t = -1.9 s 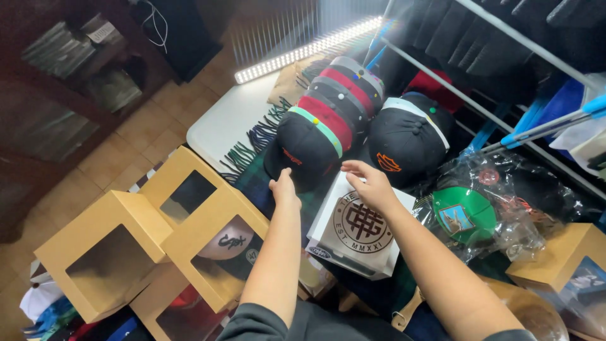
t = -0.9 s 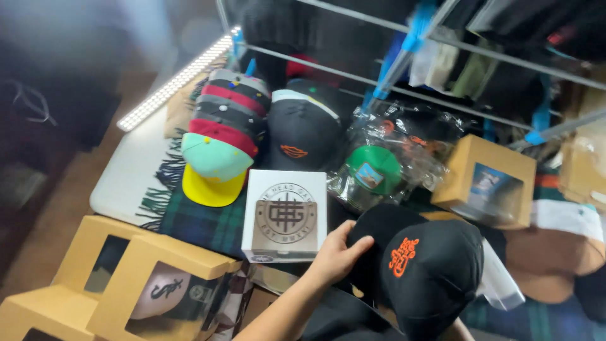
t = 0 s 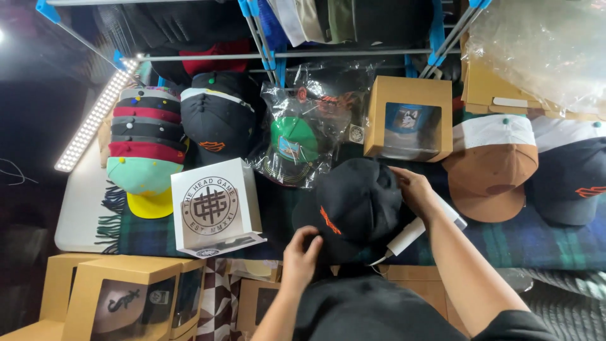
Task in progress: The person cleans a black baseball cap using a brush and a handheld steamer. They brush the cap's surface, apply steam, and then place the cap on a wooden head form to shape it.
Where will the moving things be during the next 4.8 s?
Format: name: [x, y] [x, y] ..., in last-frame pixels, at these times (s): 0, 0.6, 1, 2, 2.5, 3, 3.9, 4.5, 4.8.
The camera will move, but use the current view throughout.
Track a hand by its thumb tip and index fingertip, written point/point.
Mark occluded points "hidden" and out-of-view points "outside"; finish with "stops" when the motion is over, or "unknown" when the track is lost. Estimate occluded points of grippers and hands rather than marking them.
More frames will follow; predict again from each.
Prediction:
wooden brush: hidden [310, 216] [311, 220] [309, 219] [309, 219] [310, 227] [310, 209] [314, 180] [345, 180]
left hand: [319, 237]/[317, 231] [317, 237]/[305, 221] [312, 222]/[307, 211] [316, 239]/[324, 241] [322, 244]/[328, 249] [310, 233]/[296, 229] [305, 223]/[304, 205] [304, 200]/[306, 183] [325, 192]/[331, 176]
right hand: [395, 184]/[382, 168] [418, 204]/[411, 189] [427, 182]/[410, 170] [388, 253]/[382, 250] [383, 253]/[376, 255] [424, 227]/[417, 225] [364, 174]/[362, 165] [376, 172]/[370, 166] [398, 191]/[394, 182]

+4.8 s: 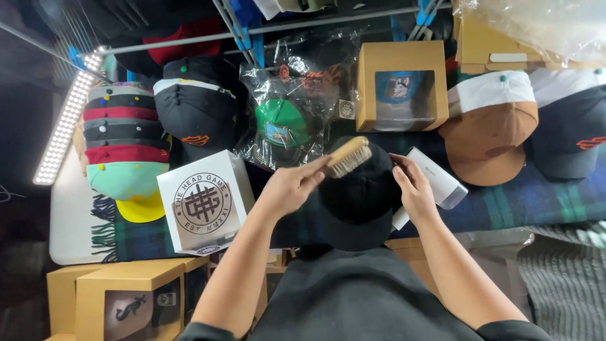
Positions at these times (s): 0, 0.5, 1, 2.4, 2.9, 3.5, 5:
black baseball cap with orange logo: [359, 192] [350, 196] [345, 202] [346, 191] [347, 190] [352, 182] [358, 185]
wooden brush: [341, 161] [379, 152] hidden [322, 138] [340, 174] [348, 210] [314, 216]
left hand: [321, 177]/[326, 158] [366, 161]/[366, 152] [383, 148]/[381, 149] [310, 136]/[311, 132] [330, 199]/[333, 184] [340, 237]/[340, 224] [326, 237]/[313, 222]
right hand: [397, 166]/[392, 157] [390, 197]/[388, 185] [378, 226]/[378, 221] [383, 231]/[377, 226] [382, 230]/[374, 226] [384, 227]/[384, 223] [386, 233]/[381, 232]

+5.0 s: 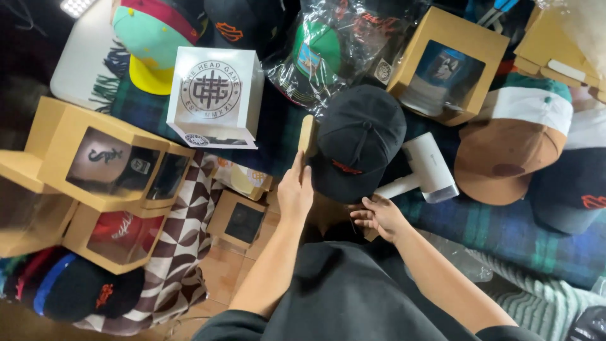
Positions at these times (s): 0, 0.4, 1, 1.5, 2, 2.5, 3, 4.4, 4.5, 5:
wooden brush: [305, 147] [350, 226] [391, 202] [365, 210] [396, 159] [393, 159] [383, 175] [308, 109] [306, 110] [365, 195]
left hand: [307, 169]/[301, 151] [340, 252]/[343, 233] [361, 218]/[376, 206] [360, 116]/[376, 107] [373, 112]/[388, 95] [372, 111]/[387, 96] [362, 96]/[372, 84] [319, 160]/[325, 155] [314, 166]/[321, 158] [310, 166]/[314, 159]
right hand: [362, 197]/[358, 196] [366, 203]/[356, 202] [367, 222]/[352, 213] [359, 220]/[361, 209] [381, 174]/[397, 159] [384, 172]/[396, 161] [371, 197]/[384, 186] [321, 109]/[325, 120] [315, 121]/[317, 127] [390, 222]/[375, 202]

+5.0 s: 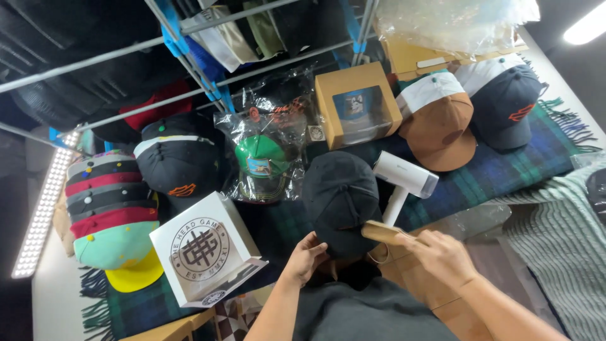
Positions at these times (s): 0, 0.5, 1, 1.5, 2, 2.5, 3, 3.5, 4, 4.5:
wooden brush: [388, 236] [439, 219] [376, 169] [309, 220] [359, 150] [372, 163] [366, 252] [377, 250] [358, 157] [303, 216]
left hand: [327, 244]/[326, 237] [318, 235]/[317, 244] [328, 234]/[328, 235] [326, 235]/[323, 245] [320, 233]/[323, 236] [318, 233]/[320, 234] [315, 234]/[319, 241] [288, 231]/[315, 235] [321, 239]/[320, 235] [327, 244]/[326, 232]
right hand: [424, 242]/[400, 236] [444, 242]/[447, 221] [392, 189]/[387, 171] [327, 216]/[320, 216] [376, 160]/[371, 152] [380, 178]/[379, 165] [384, 274]/[377, 255] [395, 267]/[389, 253] [377, 172]/[369, 154] [315, 203]/[314, 208]

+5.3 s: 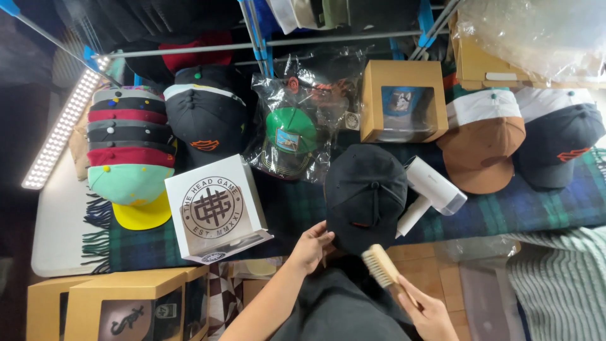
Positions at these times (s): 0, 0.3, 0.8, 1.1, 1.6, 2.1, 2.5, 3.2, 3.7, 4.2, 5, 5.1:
wooden brush: [387, 272] [322, 233] [304, 221] [292, 213] [290, 210] [298, 214] [300, 213] stops
white handheld steamer: [433, 190] [433, 190] [433, 190] [433, 190] [438, 186] [453, 179] [455, 180] [443, 143] [372, 131] [305, 164] [321, 130] [337, 118]
left hand: [334, 233]/[336, 222] [302, 224]/[326, 230] [309, 231]/[314, 234] [295, 223]/[288, 217] [297, 229]/[281, 213] [300, 230]/[289, 217] [342, 196]/[328, 174] [382, 209]/[355, 170] [362, 213]/[325, 181] [315, 215]/[324, 206] [312, 219]/[324, 211] [312, 219]/[324, 211]
right hand: [402, 297]/[399, 280] [344, 261]/[331, 238] [340, 266]/[333, 262] [416, 224]/[421, 220] [428, 210]/[424, 210] [437, 213]/[435, 203] [443, 216]/[444, 202] [449, 184]/[456, 158] [403, 156]/[398, 125] [354, 169]/[342, 157] [358, 149]/[349, 118] [368, 141]/[361, 108]

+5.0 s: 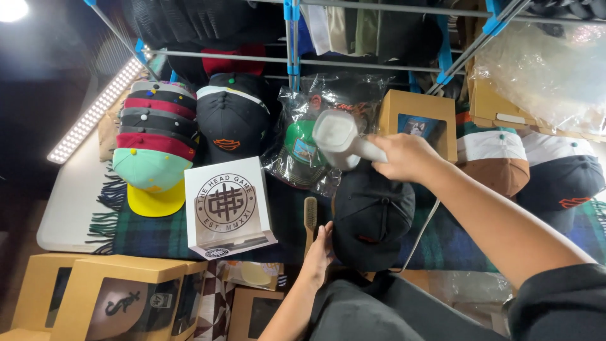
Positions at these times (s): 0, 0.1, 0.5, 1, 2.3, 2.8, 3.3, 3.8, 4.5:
black baseball cap with orange logo: [372, 216] [372, 216] [371, 217] [368, 217] [362, 234] [366, 211] [366, 213] [362, 213] [365, 217]
white handheld steamer: [343, 142] [358, 133] [410, 129] [435, 143] [393, 194] [350, 262] [376, 294] [437, 277] [435, 207]
left hand: [321, 226]/[332, 222] [321, 226]/[332, 222] [322, 225]/[334, 220] [325, 221]/[341, 224] [320, 219]/[336, 225] [313, 217]/[331, 226] [317, 217]/[329, 229] [326, 222]/[341, 228] [342, 227]/[338, 230]
right hand: [374, 165]/[369, 136] [385, 158]/[381, 128] [432, 162]/[435, 129] [458, 179]/[462, 153] [405, 233]/[407, 212] [373, 290]/[374, 262] [388, 322]/[397, 301] [419, 309]/[427, 299] [425, 228]/[424, 230]

